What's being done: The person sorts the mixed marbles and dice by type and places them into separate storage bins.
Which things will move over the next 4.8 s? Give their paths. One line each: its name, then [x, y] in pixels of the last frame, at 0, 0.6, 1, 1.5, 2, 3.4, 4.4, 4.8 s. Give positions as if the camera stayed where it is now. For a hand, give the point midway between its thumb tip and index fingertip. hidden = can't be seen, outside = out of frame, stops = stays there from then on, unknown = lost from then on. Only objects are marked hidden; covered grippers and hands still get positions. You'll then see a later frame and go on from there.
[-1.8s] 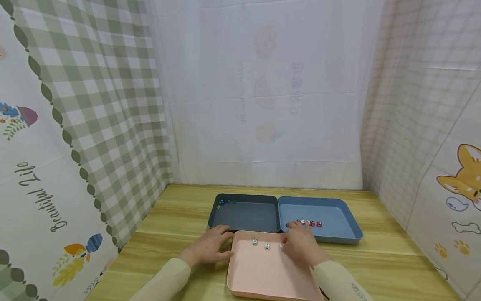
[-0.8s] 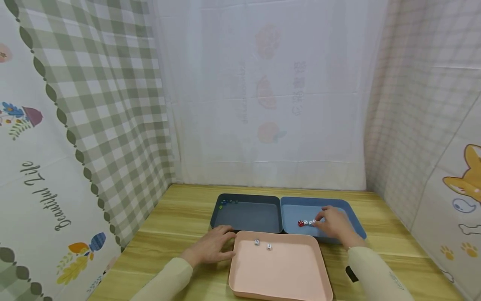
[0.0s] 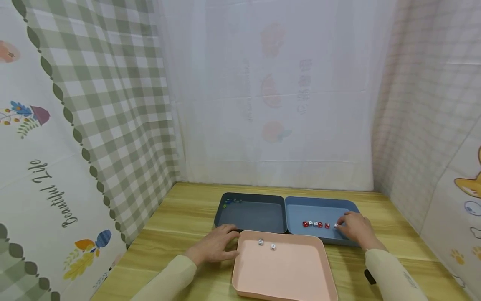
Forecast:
white die: [261, 242] [261, 242] [261, 242] [261, 242] [261, 242] [259, 244] [261, 233] [266, 227]
right hand: [344, 229] [344, 219] [336, 214] [309, 202] [274, 222] [265, 247] [266, 237] [271, 232]

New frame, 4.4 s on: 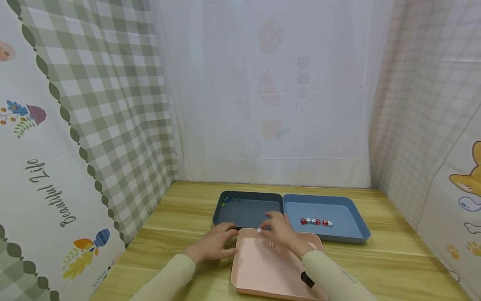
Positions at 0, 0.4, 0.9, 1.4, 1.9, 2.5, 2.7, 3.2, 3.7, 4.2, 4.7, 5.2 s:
white die: [259, 231] [264, 224] [275, 218] [291, 211] [314, 208] [340, 215] [340, 219] [334, 223] stops
right hand: [265, 235] [270, 230] [280, 222] [297, 215] [320, 211] [346, 218] [347, 222] [343, 222] [346, 220] [337, 213] [305, 206] [278, 227]

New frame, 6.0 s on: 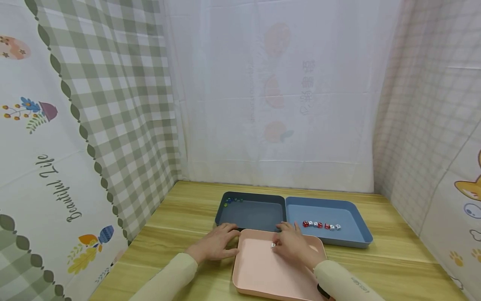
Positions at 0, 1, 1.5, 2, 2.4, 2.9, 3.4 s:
white die: [274, 245] [278, 225] [314, 214] [345, 220] [344, 222] stops
right hand: [278, 251] [283, 229] [320, 218] [352, 223] stops

